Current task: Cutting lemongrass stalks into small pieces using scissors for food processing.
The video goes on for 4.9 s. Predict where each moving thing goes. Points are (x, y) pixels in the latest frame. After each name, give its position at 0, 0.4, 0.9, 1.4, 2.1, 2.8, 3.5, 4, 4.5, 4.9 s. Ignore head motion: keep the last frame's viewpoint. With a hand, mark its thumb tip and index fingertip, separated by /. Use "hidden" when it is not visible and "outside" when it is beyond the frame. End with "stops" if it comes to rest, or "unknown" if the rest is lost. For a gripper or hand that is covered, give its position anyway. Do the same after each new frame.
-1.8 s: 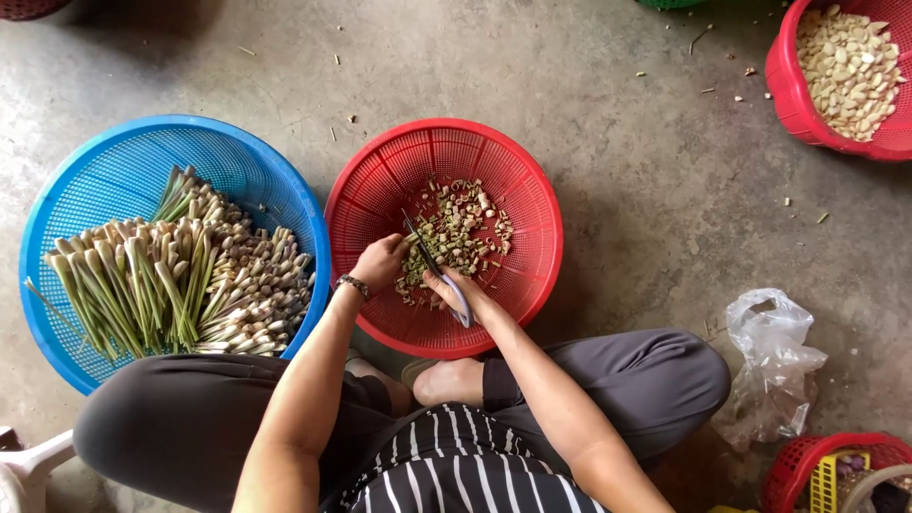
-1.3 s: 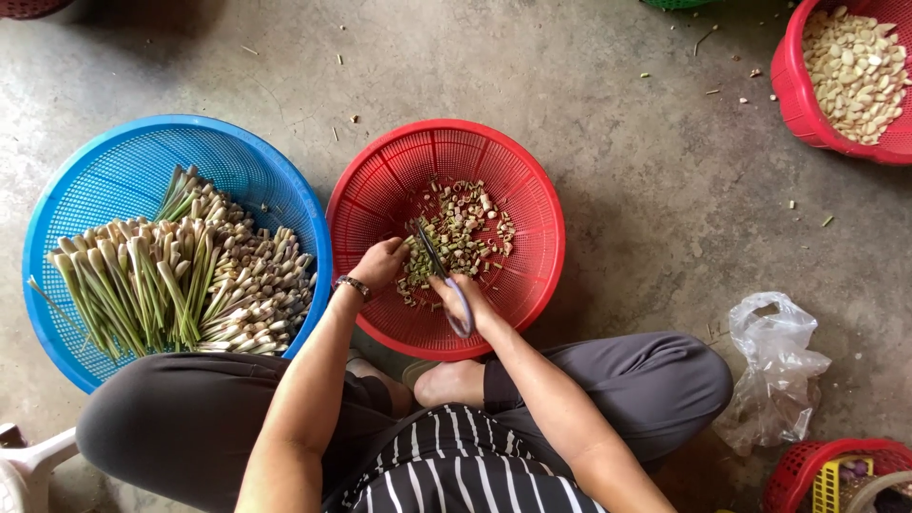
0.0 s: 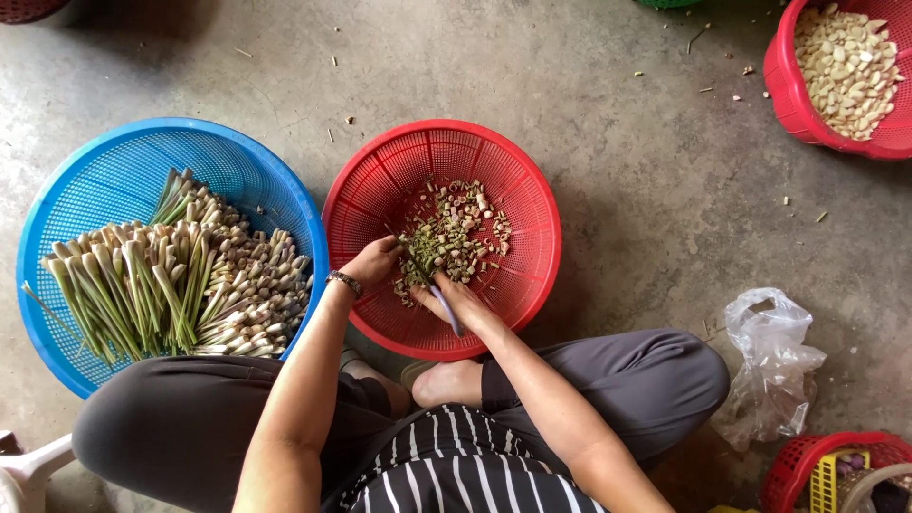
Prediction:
scissors with lavender handles: (432, 285) (432, 283) (431, 287) (443, 278) (480, 255) (484, 232) (447, 260) (425, 270) (450, 288) (465, 299)
bunch of lemongrass stalks with pale bulbs: hidden hidden hidden hidden hidden (169, 282) (131, 311) (122, 259) (364, 278) (406, 270)
left hand: (407, 249)/(408, 252) (403, 257)/(404, 257) (402, 255)/(400, 255) (401, 254)/(396, 258) (373, 272)/(384, 255) (195, 271)/(189, 284) (140, 303)/(125, 304) (154, 256)/(139, 253) (401, 290)/(394, 281) (420, 291)/(418, 286)
right hand: (405, 282)/(423, 289) (416, 288)/(431, 293) (418, 301)/(431, 289) (429, 279)/(439, 287) (465, 259)/(482, 261) (461, 240)/(482, 247) (428, 274)/(454, 270) (406, 288)/(430, 280) (431, 298)/(451, 286) (449, 307)/(460, 290)

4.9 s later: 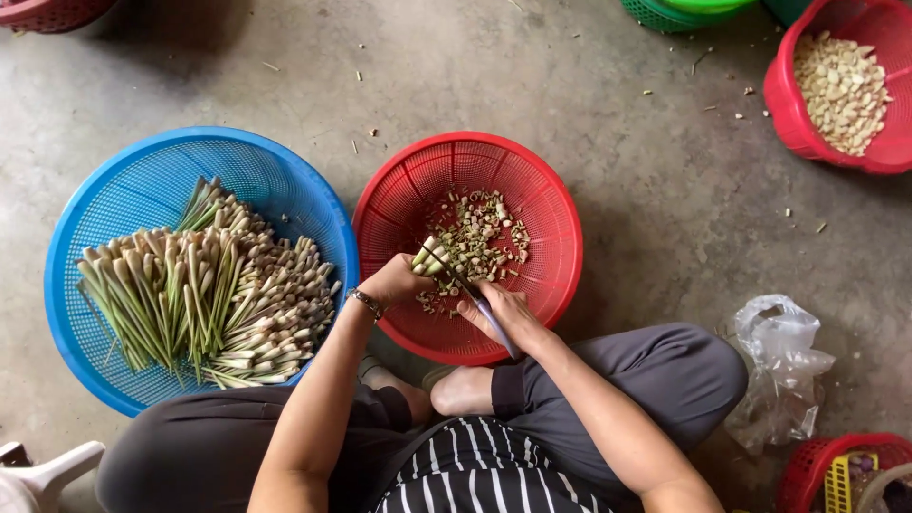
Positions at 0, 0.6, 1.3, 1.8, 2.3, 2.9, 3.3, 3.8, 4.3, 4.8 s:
scissors with lavender handles: (473, 298) (482, 298) (476, 293) (471, 295) (470, 298) (480, 263) (490, 257) (489, 253) (480, 281) (466, 284)
bunch of lemongrass stalks with pale bulbs: (416, 269) (427, 278) (416, 274) (424, 278) (421, 279) (446, 281) (445, 288) (453, 289) (413, 246) (418, 259)
left hand: (430, 290)/(428, 285) (448, 300)/(438, 302) (434, 297)/(428, 297) (445, 297)/(435, 298) (434, 294)/(436, 297) (463, 302)/(452, 287) (462, 305)/(460, 287) (473, 303)/(464, 280) (421, 250)/(415, 248) (425, 256)/(426, 268)
right hand: (458, 304)/(467, 290) (470, 305)/(478, 312) (458, 293)/(472, 306) (448, 293)/(460, 301) (452, 307)/(465, 303) (451, 272)/(465, 268) (463, 273)/(472, 259) (468, 259)/(477, 258) (460, 268)/(463, 273) (450, 283)/(453, 287)

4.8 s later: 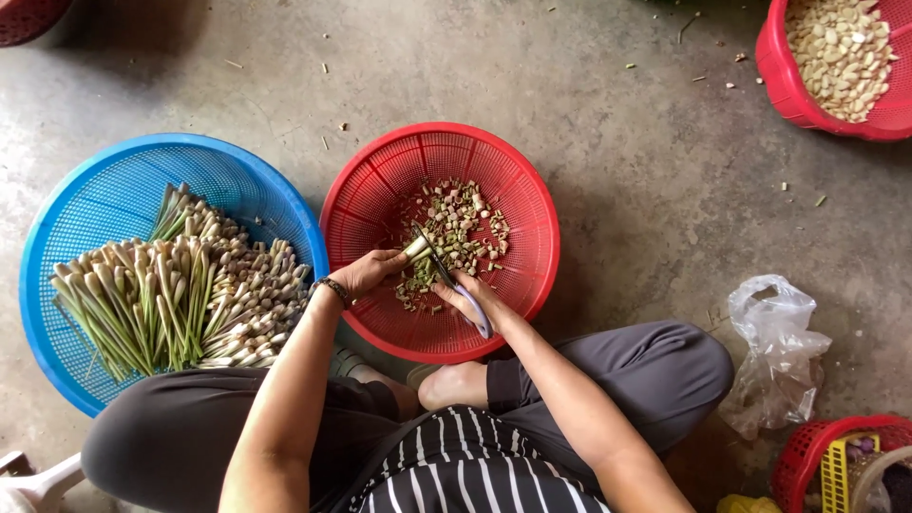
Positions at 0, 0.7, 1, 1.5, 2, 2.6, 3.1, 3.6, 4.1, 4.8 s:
scissors with lavender handles: (452, 281) (450, 284) (451, 288) (446, 285) (449, 292) (445, 287) (446, 300) (461, 273) (466, 254) (465, 256)
bunch of lemongrass stalks with pale bulbs: (402, 258) (409, 269) (403, 269) (403, 260) (402, 264) (403, 259) (399, 269) (418, 267) (439, 284) (438, 283)
left hand: (408, 255)/(412, 266) (416, 266)/(415, 272) (406, 264)/(404, 275) (412, 260)/(410, 269) (409, 259)/(406, 270) (416, 260)/(412, 267) (408, 264)/(399, 278) (406, 277)/(409, 276) (444, 294)/(432, 297) (429, 285)/(430, 286)
right hand: (433, 281)/(441, 284) (435, 290)/(446, 301) (443, 297)/(453, 306) (429, 285)/(437, 295) (438, 300)/(446, 305) (426, 289)/(437, 299) (429, 303)/(439, 311) (440, 274)/(450, 292) (447, 261)/(451, 268) (454, 248)/(448, 260)

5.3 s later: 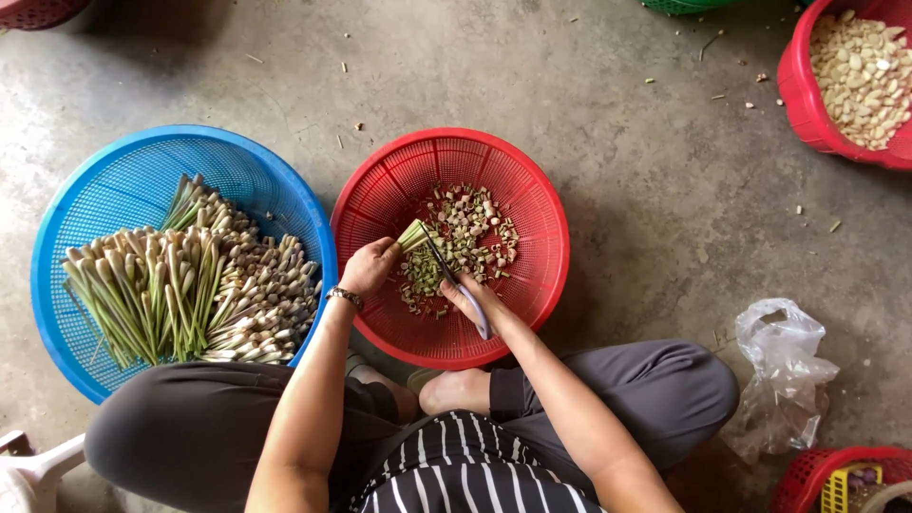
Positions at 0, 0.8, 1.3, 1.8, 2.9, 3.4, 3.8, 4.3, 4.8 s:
scissors with lavender handles: (455, 281) (463, 294) (456, 288) (460, 293) (460, 289) (456, 297) (474, 280) (478, 269) (484, 267)
bunch of lemongrass stalks with pale bulbs: (400, 244) (418, 267) (416, 255) (415, 268) (409, 254) (421, 266) (434, 276) (461, 293) (456, 279)
left hand: (398, 246)/(399, 248) (417, 267)/(415, 266) (414, 256)/(412, 255) (419, 269)/(415, 268) (411, 255)/(405, 251) (429, 266)/(428, 264) (440, 274)/(439, 271) (466, 299)/(462, 304) (451, 283)/(449, 286)
right hand: (443, 280)/(446, 286) (455, 297)/(462, 308) (441, 286)/(450, 303) (449, 300)/(458, 311) (443, 287)/(455, 303) (441, 297)/(451, 309) (454, 279)/(461, 295) (465, 280)/(468, 285) (468, 272)/(473, 278)

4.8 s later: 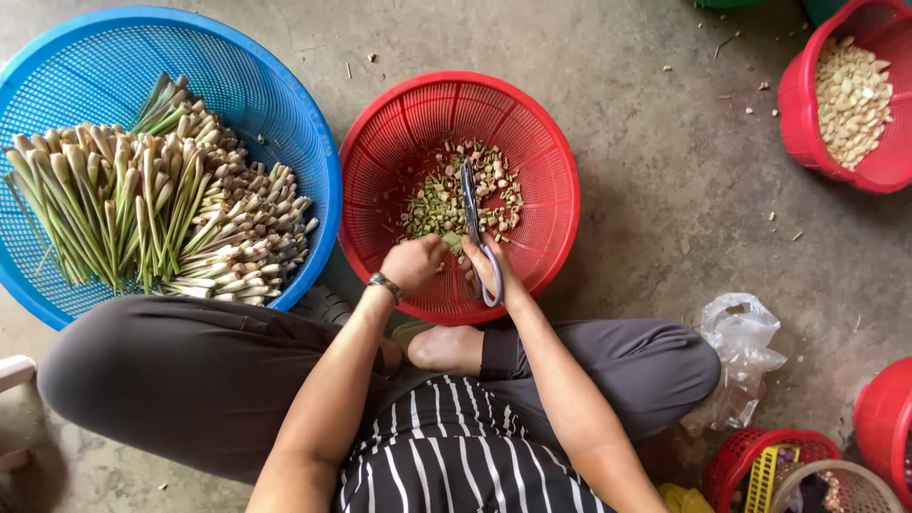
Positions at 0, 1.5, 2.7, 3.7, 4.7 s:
scissors with lavender handles: (476, 235) (448, 264) stops
bunch of lemongrass stalks with pale bulbs: (447, 244) (417, 235) (411, 235) (407, 234) (406, 231)
left hand: (444, 247)/(438, 250) (426, 232)/(425, 232) (404, 242)/(409, 244) (419, 244)/(411, 248) (411, 241)/(410, 240)
right hand: (461, 238)/(461, 245) (436, 264)/(445, 274) (431, 269)/(442, 269) stops

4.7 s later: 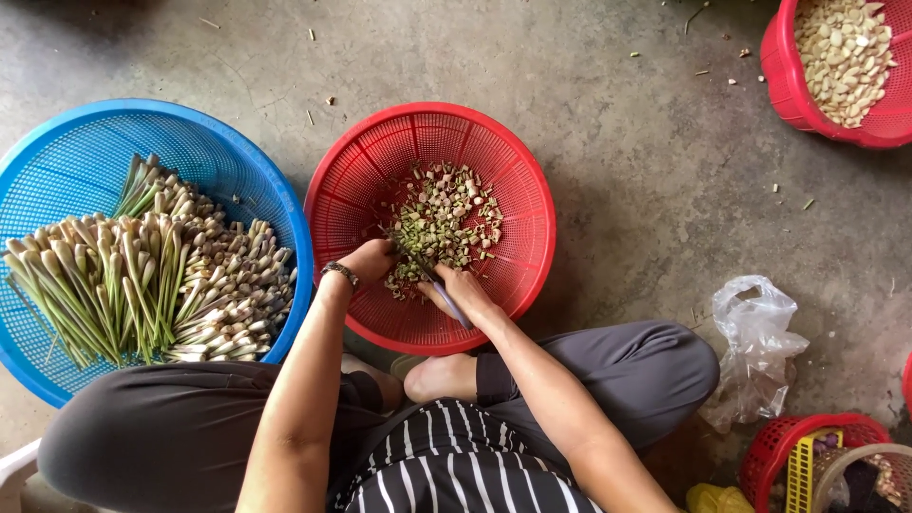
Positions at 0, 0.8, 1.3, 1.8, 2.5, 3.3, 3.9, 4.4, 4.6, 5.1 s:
scissors with lavender handles: (433, 279) (431, 280) (430, 276) (432, 282) (430, 278) (499, 251) (461, 261) (513, 258) (567, 229) (600, 199)
bunch of lemongrass stalks with pale bulbs: (393, 249) (396, 253) (380, 244) (389, 250) (391, 248) (417, 204) (417, 222) hidden hidden hidden
left hand: (400, 259)/(400, 257) (387, 264)/(381, 253) (379, 253)/(376, 246) (390, 259)/(393, 257) (392, 253)/(390, 253) (425, 214)/(418, 208) (424, 238)/(421, 231) (467, 277)/(472, 270) (345, 212)/(352, 198) (152, 276)/(105, 296)
right hand: (418, 288)/(429, 285) (421, 299)/(430, 280) (415, 287)/(431, 283) (425, 288)/(430, 286) (426, 290)/(428, 284) (484, 265)/(497, 259) (461, 274)/(468, 272) (515, 232)/(500, 242) (551, 239)/(552, 223) (585, 208)/(587, 211)

